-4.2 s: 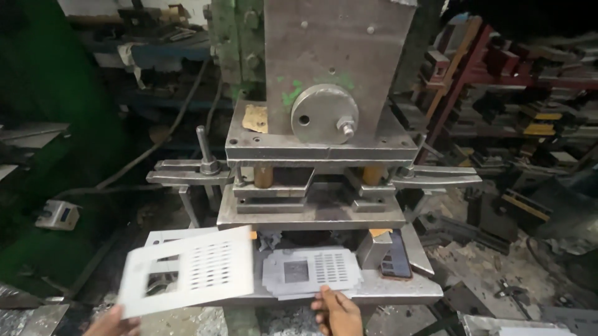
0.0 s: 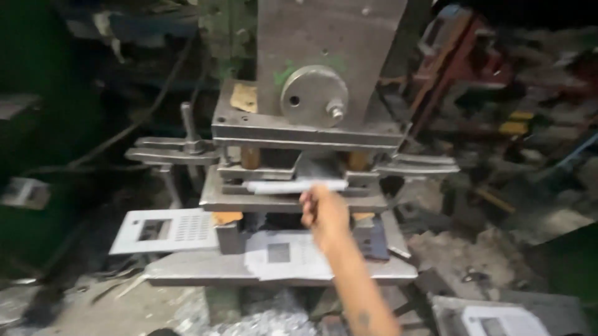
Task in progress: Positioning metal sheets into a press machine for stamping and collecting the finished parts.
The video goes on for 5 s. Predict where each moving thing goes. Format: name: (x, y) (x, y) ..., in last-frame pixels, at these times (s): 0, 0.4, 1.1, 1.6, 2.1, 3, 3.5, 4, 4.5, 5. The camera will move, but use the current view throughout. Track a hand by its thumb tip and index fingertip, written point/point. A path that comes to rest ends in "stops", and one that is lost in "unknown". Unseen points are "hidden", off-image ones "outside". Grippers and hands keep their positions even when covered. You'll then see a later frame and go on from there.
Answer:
slotted metal sheet: (295, 186) (303, 265) (290, 271) (290, 271) (290, 271) (290, 271) (290, 271) (290, 271) hidden hidden
slotted metal sheet: (168, 231) (168, 231) (161, 244) (164, 247) (146, 239) (308, 179) (311, 180) (309, 187) (303, 261) (291, 269)
slotted metal sheet: hidden hidden hidden hidden hidden (163, 251) (162, 251) (149, 279) (151, 260) (304, 195)
right hand: (316, 194)/(310, 199) (320, 286)/(315, 288) (309, 299)/(302, 310) (297, 303)/(290, 314) unknown

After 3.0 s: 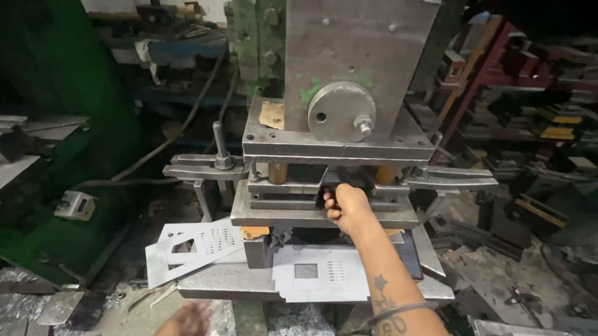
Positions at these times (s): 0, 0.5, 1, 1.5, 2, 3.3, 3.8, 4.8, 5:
slotted metal sheet: (338, 181) (341, 181) (339, 189) (333, 264) (322, 271) (322, 271) (322, 271) hidden hidden
slotted metal sheet: (196, 250) (196, 250) (183, 277) (186, 258) (334, 196) (343, 182) (341, 187) (324, 268) (324, 268)
slotted metal sheet: (182, 231) (182, 231) (182, 231) (182, 231) (182, 231) (201, 242) (157, 277) (338, 211) (347, 193)
left hand: (190, 301)/(200, 299) (147, 284)/(155, 285) (132, 312)/(139, 311) (125, 304)/(136, 299) (279, 219)/(289, 218) (154, 251)/(164, 259) (98, 298)/(109, 297) (276, 219)/(288, 220) (277, 222)/(289, 221)
right hand: (336, 193)/(330, 190) (338, 195)/(332, 193) (340, 193)/(333, 191) (351, 286)/(344, 291) (343, 220)/(329, 218) (339, 196)/(332, 193) (339, 196)/(332, 192) (336, 233)/(325, 229) (336, 186)/(328, 191)

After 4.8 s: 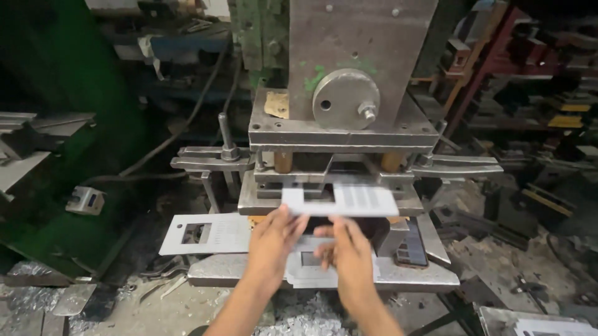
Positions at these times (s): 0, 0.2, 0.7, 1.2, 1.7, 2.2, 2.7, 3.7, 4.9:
slotted metal sheet: (338, 198) (347, 181) (341, 170) (345, 173) (351, 169) (347, 169) (347, 172) (344, 256) (334, 263)
slotted metal sheet: (207, 233) (207, 233) (207, 233) (207, 233) (213, 231) (211, 233) (194, 250) (195, 268) (355, 172)
left hand: (278, 211)/(290, 212) (279, 214)/(291, 213) (199, 298)/(208, 299) (170, 293)/(178, 290) (166, 247)/(167, 250) (162, 251)/(165, 254) (137, 279)/(144, 283) (145, 302)/(157, 303) (158, 279)/(166, 281)
right hand: (338, 224)/(327, 221) (338, 178)/(330, 182) (342, 181)/(335, 189) (343, 186)/(340, 183) (347, 187)/(342, 181) (342, 187)/(337, 183) (342, 187)/(336, 184) (366, 278)/(360, 280) (347, 189)/(340, 186)

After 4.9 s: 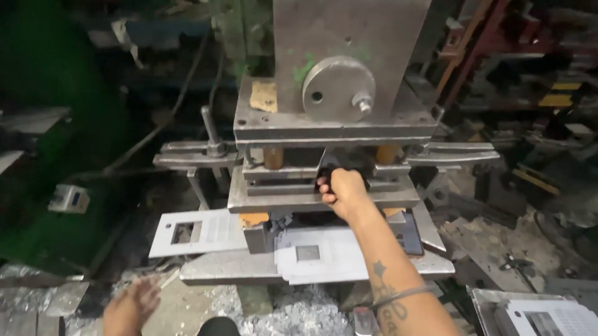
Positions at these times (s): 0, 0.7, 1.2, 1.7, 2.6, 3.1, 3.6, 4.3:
slotted metal sheet: (338, 163) (334, 165) (331, 173) (331, 248) (318, 257) stops
slotted metal sheet: (199, 232) (196, 236) (162, 286) (208, 254) (318, 177) (328, 167) (329, 160) (334, 162)
left hand: (139, 282)/(148, 283) (142, 253)/(154, 260) (110, 316)/(118, 313) unknown
right hand: (332, 180)/(325, 177) (329, 179)/(323, 179) (330, 185)/(322, 180) (352, 270)/(341, 275) (329, 177)/(326, 181) (330, 173)/(319, 181) (329, 172)/(322, 179) (328, 176)/(324, 172)

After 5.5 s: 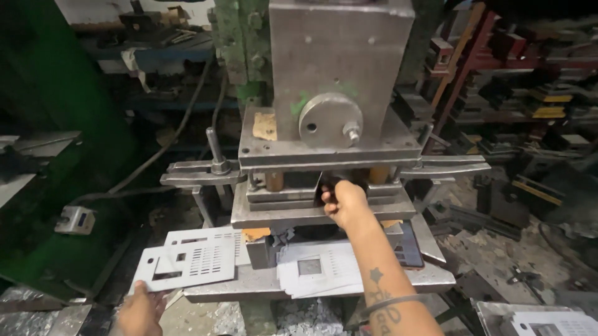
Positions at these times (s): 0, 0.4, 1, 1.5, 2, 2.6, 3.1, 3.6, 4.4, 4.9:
slotted metal sheet: (336, 180) (334, 249) (322, 264) stops
slotted metal sheet: (185, 266) (233, 248) (328, 212) (330, 199) (333, 175) (336, 173) (338, 173) (339, 177) (339, 181) (322, 202)
slotted metal sheet: (206, 237) (206, 237) (206, 237) (206, 237) (206, 237) (206, 237) (206, 237) (206, 250) (197, 259) (196, 259)
right hand: (335, 187)/(329, 185) (356, 271)/(348, 277) (332, 229)/(320, 231) (340, 205)/(330, 212) (330, 184)/(323, 186) (337, 187)/(331, 185) (336, 187)/(331, 188) (334, 189)/(328, 190) (336, 193)/(330, 190) (340, 216)/(336, 220)

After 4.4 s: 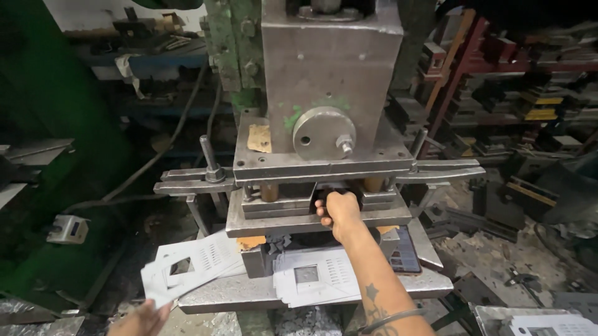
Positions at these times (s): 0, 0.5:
slotted metal sheet: (333, 189) (317, 208)
right hand: (330, 199)/(324, 197) (334, 223)/(330, 227)

